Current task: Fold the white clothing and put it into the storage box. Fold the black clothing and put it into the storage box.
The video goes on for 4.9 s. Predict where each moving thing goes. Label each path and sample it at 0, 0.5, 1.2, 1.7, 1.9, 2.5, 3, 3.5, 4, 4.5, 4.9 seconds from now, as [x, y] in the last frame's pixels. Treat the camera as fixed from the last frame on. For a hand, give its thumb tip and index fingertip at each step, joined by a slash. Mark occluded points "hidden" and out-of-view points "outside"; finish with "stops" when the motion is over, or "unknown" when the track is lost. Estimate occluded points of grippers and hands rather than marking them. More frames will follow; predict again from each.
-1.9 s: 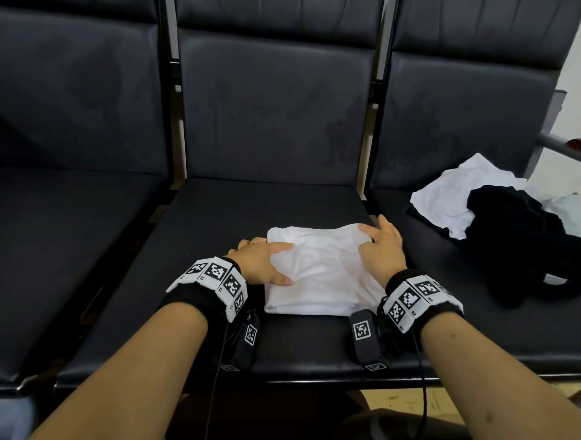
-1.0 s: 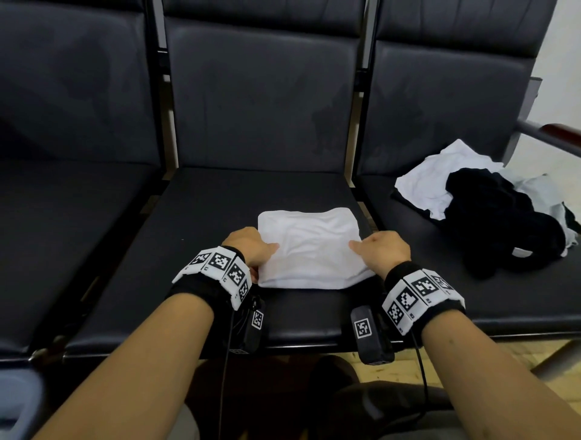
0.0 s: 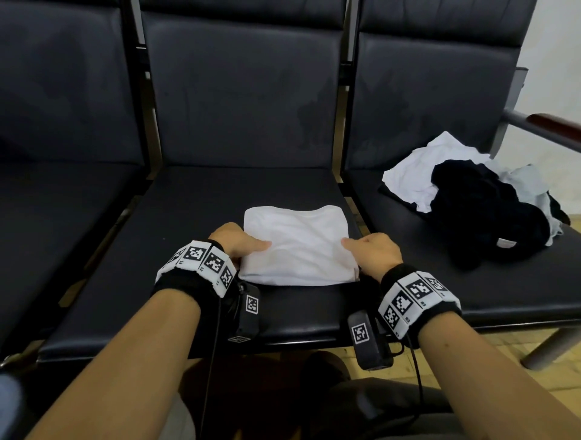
folded white garment: [298, 246] [295, 246] [199, 217] outside outside outside outside outside outside outside outside
left hand: [278, 245]/[251, 251] [262, 223]/[248, 238] [140, 196]/[136, 211] outside outside outside outside outside outside outside outside
right hand: [345, 240]/[351, 252] [331, 218]/[344, 233] [248, 191]/[254, 194] outside outside outside outside outside outside outside outside

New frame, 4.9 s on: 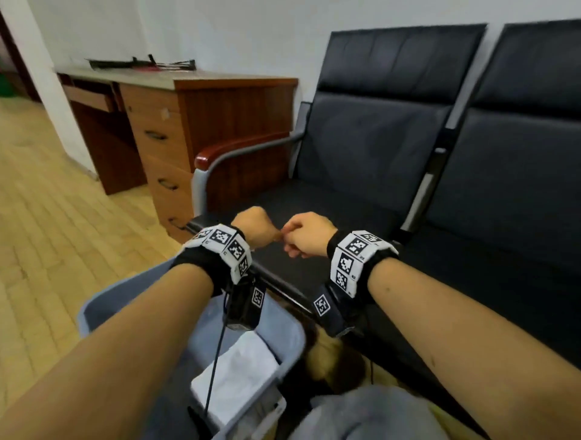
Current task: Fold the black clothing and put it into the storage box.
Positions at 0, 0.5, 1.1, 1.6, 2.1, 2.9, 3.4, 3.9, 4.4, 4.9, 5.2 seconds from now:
black tank top: outside outside outside outside outside outside outside outside [575, 254] outside outside
left hand: [287, 240]/[274, 244] outside outside outside outside outside outside outside [578, 70]/[565, 100] outside outside/[502, 110]
right hand: [288, 237]/[280, 239] outside outside outside outside outside outside outside outside outside/[568, 213] outside

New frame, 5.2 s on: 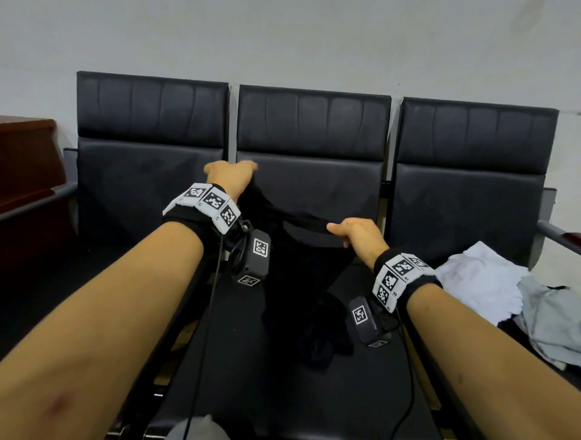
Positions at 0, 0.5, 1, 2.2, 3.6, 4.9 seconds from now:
black tank top: [304, 277] [297, 270] [299, 264] [323, 236] [287, 358] [298, 283]
left hand: [261, 165]/[225, 172] [224, 209]/[211, 210] [234, 187]/[249, 170] outside [239, 381]/[217, 376] [191, 201]/[169, 177]
right hand: [322, 225]/[337, 234] [361, 183]/[369, 207] [357, 191]/[340, 197] outside [336, 382]/[349, 389] [414, 208]/[448, 185]

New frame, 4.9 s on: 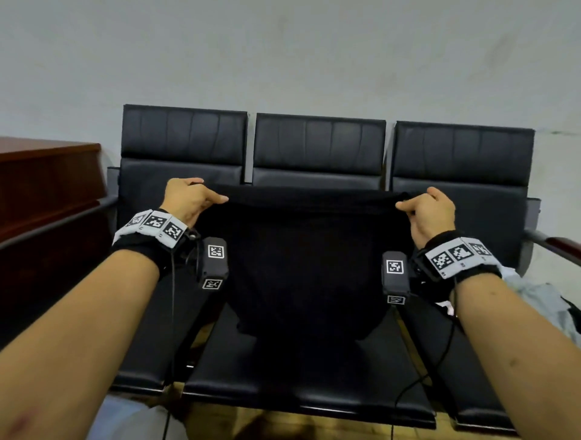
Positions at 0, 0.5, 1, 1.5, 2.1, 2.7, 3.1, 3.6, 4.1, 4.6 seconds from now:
black tank top: [307, 263] [305, 269] [302, 267] [304, 274] [308, 250] [325, 196] [313, 240] [303, 315] [304, 312] [301, 311]
left hand: [227, 200]/[212, 182] [219, 196]/[211, 196] [195, 183]/[192, 194] [204, 200]/[201, 199] [147, 132]/[164, 141] [152, 40]/[134, 31] [219, 121]/[208, 114] [249, 250]/[246, 254] [265, 263]/[261, 252] [281, 266]/[274, 257]
right hand: [394, 205]/[424, 189] [419, 197]/[417, 207] [441, 199]/[431, 211] [419, 211]/[428, 208] [496, 164]/[486, 169] [485, 120]/outside [419, 160]/[463, 125] [350, 271]/[374, 257] [354, 261]/[373, 251] [328, 271]/[327, 256]

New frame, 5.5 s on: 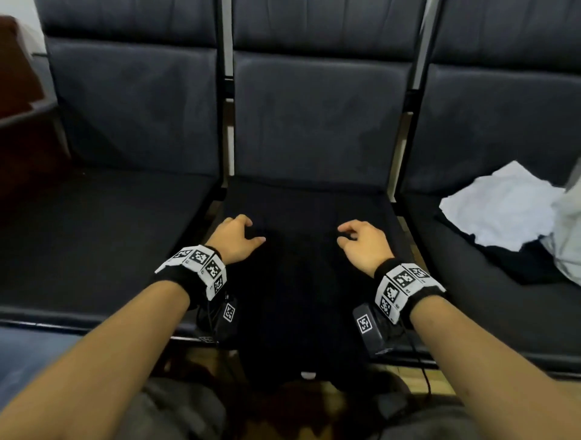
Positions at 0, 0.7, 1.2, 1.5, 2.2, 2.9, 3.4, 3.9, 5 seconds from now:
black tank top: [304, 272] [304, 272] [304, 272] [304, 272] [306, 268] [310, 251] [300, 262] [302, 256] [299, 248]
left hand: [264, 237]/[248, 222] [274, 352]/[274, 309] [231, 342]/[276, 307] [254, 363]/[276, 315] [259, 304]/[260, 325] [278, 201]/[286, 216] [241, 206]/[249, 200] [228, 191]/[233, 194] [252, 208]/[253, 196]
right hand: [339, 237]/[337, 229] [318, 327]/[329, 326] [362, 378]/[321, 320] [368, 370]/[330, 322] [357, 318]/[351, 327] [355, 210]/[344, 215] [363, 218]/[355, 209] [371, 198]/[372, 204] [329, 213]/[334, 197]

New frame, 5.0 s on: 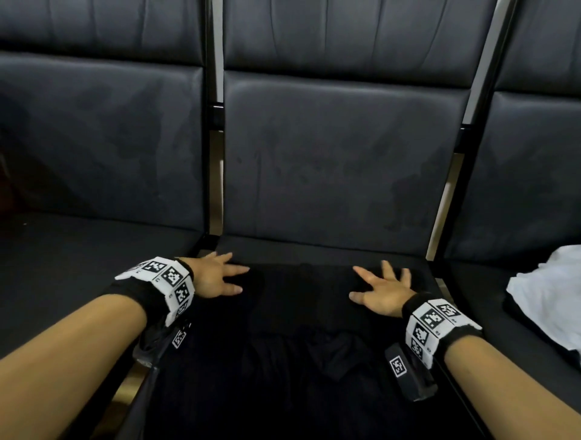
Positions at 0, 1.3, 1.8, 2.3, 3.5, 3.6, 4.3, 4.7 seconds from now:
black tank top: [300, 349] [300, 349] [318, 371] [317, 331] [317, 369] [317, 369] [321, 368] [312, 366]
left hand: [240, 290]/[245, 265] [263, 307]/[288, 304] [287, 321]/[290, 316] [286, 245]/[288, 259] [226, 355]/[231, 358] [213, 376]/[217, 374] [193, 416]/[169, 367] [184, 415]/[157, 396]
right hand: [351, 296]/[356, 267] [358, 326]/[340, 300] [348, 309]/[346, 302] [358, 255]/[354, 262] [400, 376]/[384, 376] [411, 408]/[392, 405] outside/[492, 423] outside/[485, 439]

